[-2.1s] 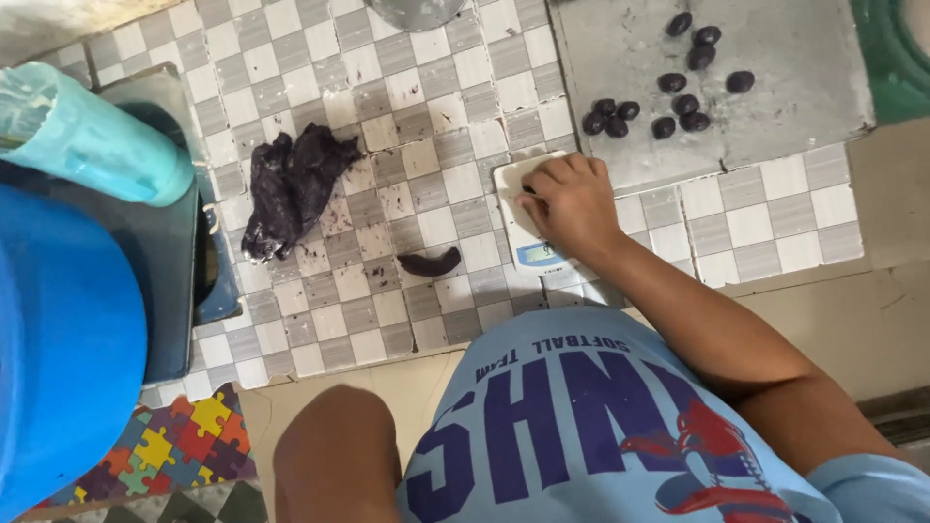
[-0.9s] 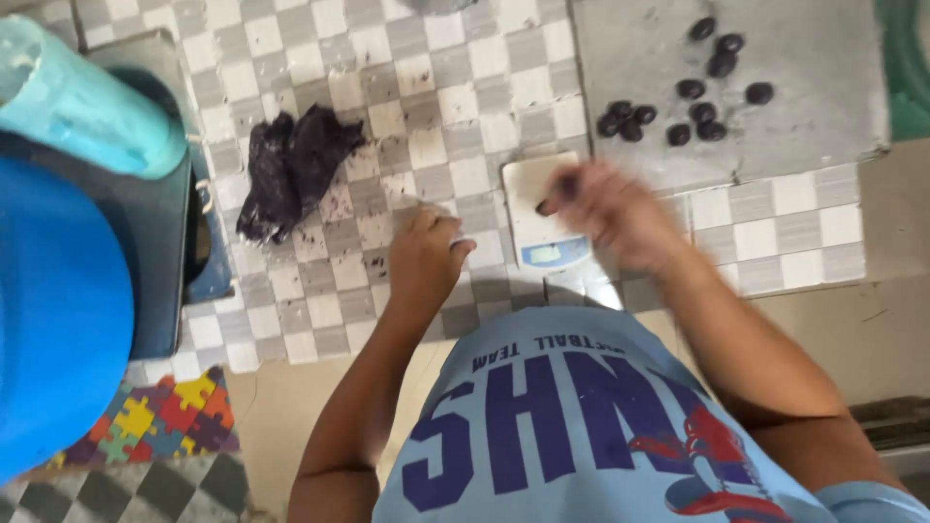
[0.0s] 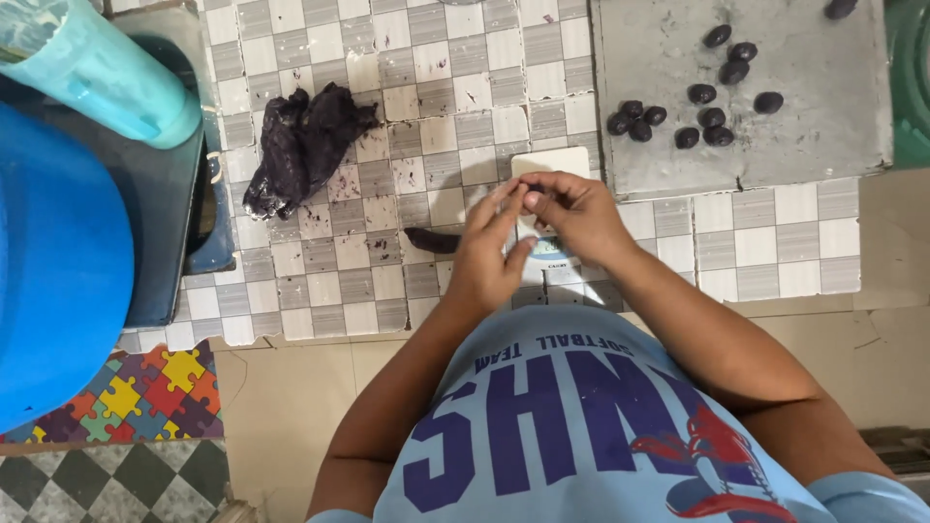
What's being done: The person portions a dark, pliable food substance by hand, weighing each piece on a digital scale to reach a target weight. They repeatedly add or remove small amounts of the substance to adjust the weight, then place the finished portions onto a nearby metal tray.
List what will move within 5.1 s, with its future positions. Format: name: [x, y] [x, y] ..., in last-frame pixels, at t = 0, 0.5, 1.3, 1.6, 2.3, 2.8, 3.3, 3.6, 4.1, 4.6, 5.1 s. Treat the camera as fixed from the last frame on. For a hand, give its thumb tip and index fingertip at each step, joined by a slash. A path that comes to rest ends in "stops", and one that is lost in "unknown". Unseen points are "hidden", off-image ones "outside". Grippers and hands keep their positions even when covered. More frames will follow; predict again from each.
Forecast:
dark purple dough strip: [433, 240] [453, 238] hidden hidden hidden hidden hidden hidden hidden [469, 254] [469, 254]
dark purple dough ball: [535, 189] [537, 191] [541, 195] [545, 197] [544, 205] [557, 184] [573, 177] [573, 177] [573, 177] hidden hidden
left hand: [534, 238]/[523, 187] [470, 250]/[459, 233] [481, 231]/[472, 223] [473, 242]/[467, 234] [551, 217]/[529, 212] [515, 210]/[498, 191] [483, 258]/[476, 253] [481, 253]/[477, 255] [545, 216]/[537, 201] [476, 207]/[477, 200] [545, 148]/[559, 106]
right hand: [525, 202]/[521, 179] [528, 226]/[518, 195] [590, 164]/[598, 135] [546, 206]/[543, 174] [542, 209]/[522, 190] [547, 212]/[540, 183] [619, 199]/[621, 178] [623, 210]/[629, 189] [524, 215]/[522, 195] [563, 196]/[559, 181] [547, 253]/[540, 236]

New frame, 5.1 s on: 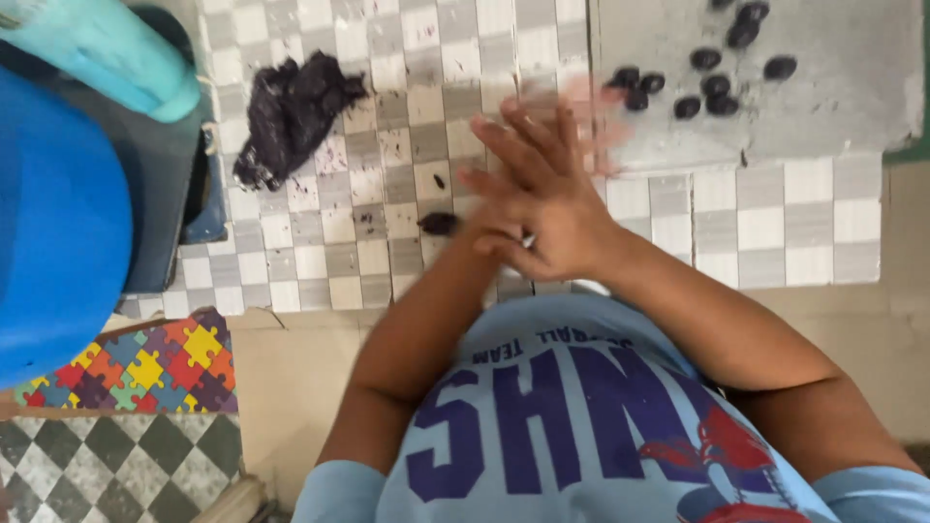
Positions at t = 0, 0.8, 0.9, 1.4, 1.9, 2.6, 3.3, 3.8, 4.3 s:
dark purple dough ball: hidden [649, 94] [651, 86] [661, 47] stops
dark purple dough ball: [528, 192] [528, 192] [528, 192] [511, 180] [556, 166] [534, 169] [520, 158] [549, 164] [584, 172]
left hand: [499, 105]/[527, 70] [453, 189]/[449, 156] [434, 191]/[441, 170] [498, 197]/[493, 194] [470, 226]/[468, 218] [487, 208]/[489, 194] [449, 223]/[446, 216] [467, 137]/[549, 96] [537, 163]/[565, 84]
right hand: [513, 225]/[507, 207] [638, 116]/[643, 67] [609, 107]/[641, 50] [512, 185]/[503, 161] [541, 190]/[542, 149] [484, 221]/[483, 178] [530, 171]/[515, 141] [477, 227]/[453, 182] [634, 125]/[583, 87]

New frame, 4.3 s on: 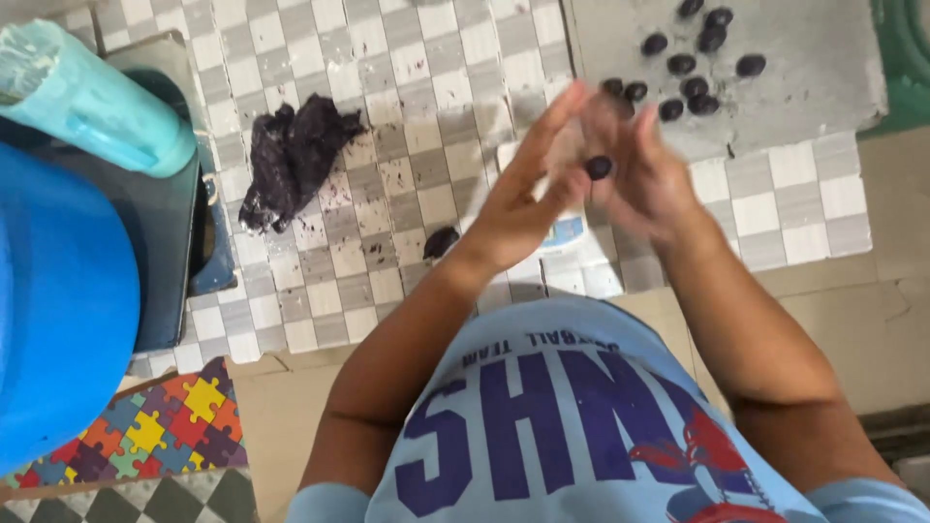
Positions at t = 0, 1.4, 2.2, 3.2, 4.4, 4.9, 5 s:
dark purple dough strip: [440, 243] [448, 235] [459, 217] hidden [433, 231] stops
dark purple dough ball: [597, 167] [690, 64] stops
dark purple dough ball: hidden [534, 151] [534, 151] [499, 200] [533, 161] hidden hidden
left hand: [566, 162]/[577, 85] [459, 246]/[446, 220] [470, 221]/[463, 214] [485, 200]/[479, 199] [435, 200]/[438, 193] [512, 162]/[567, 140] [490, 144]/[580, 105]
right hand: [647, 116]/[589, 87] [589, 156]/[587, 130] [539, 164]/[534, 137] [490, 215]/[481, 191] [548, 164]/[544, 141] [443, 295]/[415, 239] [463, 276]/[451, 211]

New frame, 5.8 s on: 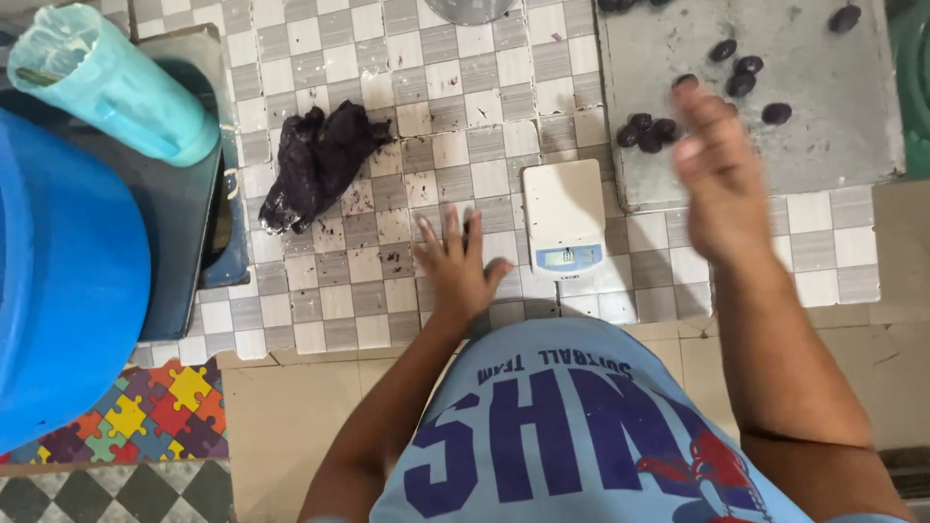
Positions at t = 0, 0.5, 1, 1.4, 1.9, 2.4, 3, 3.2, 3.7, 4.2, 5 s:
dark purple dough strip: hidden hidden hidden [497, 210] [452, 214] [530, 219] [519, 194] [525, 198] [547, 184] [506, 190] [479, 214]
left hand: [508, 250]/[468, 201] [518, 214]/[496, 166] [492, 137]/[455, 90] [493, 222]/[491, 201] [470, 216]/[457, 214] [552, 219]/[534, 168] [530, 197]/[530, 170] [516, 180]/[535, 187] [543, 196]/[539, 183] [532, 193]/[533, 189] [479, 191]/[493, 203]
right hand: [676, 148]/[669, 101] [707, 195]/[705, 149] [643, 193]/[644, 144] [521, 234]/[528, 178] [593, 186]/[597, 162] [534, 256]/[523, 185] [622, 174]/[617, 156] [696, 158]/[676, 159] [576, 218]/[574, 170] [575, 198]/[573, 184] [575, 209]/[566, 178]

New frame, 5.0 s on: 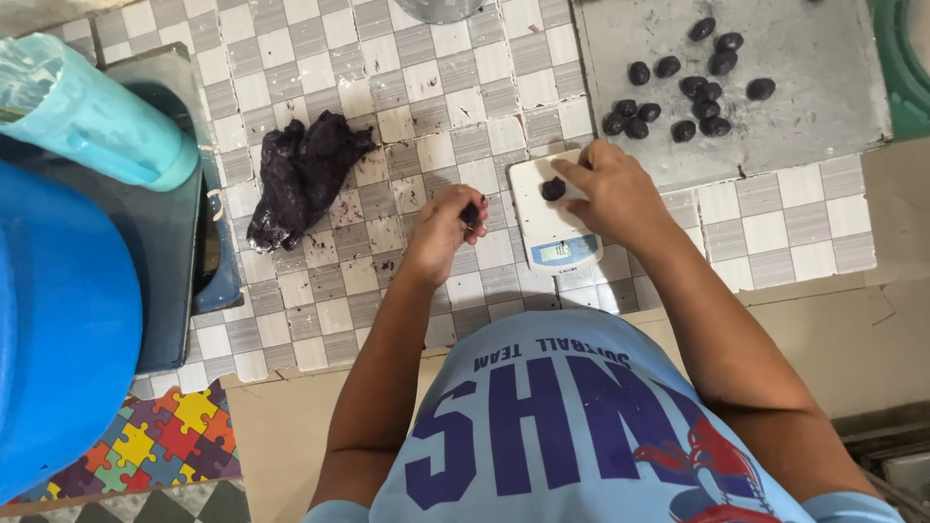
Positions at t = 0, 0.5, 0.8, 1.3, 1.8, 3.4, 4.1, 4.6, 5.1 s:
dark purple dough strip: [471, 215] [506, 207] [498, 201] [487, 204] [477, 207] hidden [423, 228] stops
dark purple dough ball: [552, 189] [555, 185] [556, 182] [560, 177] [561, 190] [737, 47] stops
left hand: [469, 191]/[484, 202] [527, 204]/[519, 199] [506, 197]/[505, 208] [482, 184]/[491, 187] [468, 185]/[484, 192] [461, 196]/[475, 188] [428, 159]/[491, 142] [578, 106]/[593, 150] [577, 183]/[570, 112]
right hand: [568, 201]/[556, 170] [535, 223]/[530, 187] [520, 244]/[508, 173] [614, 154]/[609, 139] [549, 211]/[542, 188] [642, 168]/[610, 163] [471, 263]/[442, 219] [508, 229]/[509, 187] [648, 142]/[572, 142]

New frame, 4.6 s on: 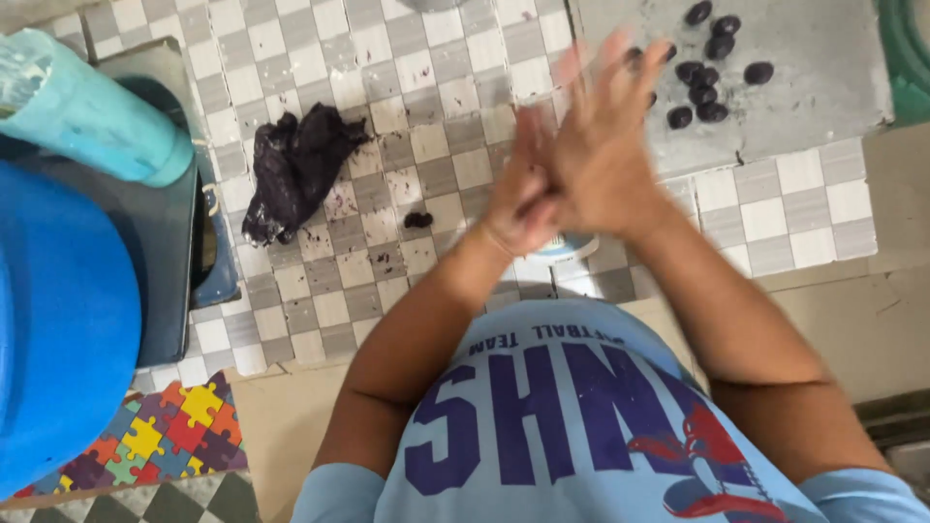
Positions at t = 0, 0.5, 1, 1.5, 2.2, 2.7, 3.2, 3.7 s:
dark purple dough strip: [418, 219] [418, 219] [418, 219] [421, 221] [423, 224] [434, 213] [447, 215] hidden
small dark purple dough piece: [575, 188] [575, 188] [570, 191] [573, 189] [534, 209] [525, 211] [564, 196] hidden
left hand: [572, 98]/[585, 141] [570, 176]/[564, 104] [571, 206]/[557, 191] [473, 206]/[468, 207] [427, 234]/[417, 214] [434, 219]/[434, 212] [429, 214]/[430, 214] [456, 202]/[462, 186]
right hand: [502, 224]/[503, 181] [643, 134]/[567, 135] [599, 161]/[625, 94] [560, 201]/[552, 178] [582, 204]/[577, 174] [531, 231]/[521, 200] [573, 184]/[556, 177] [531, 257]/[503, 200]

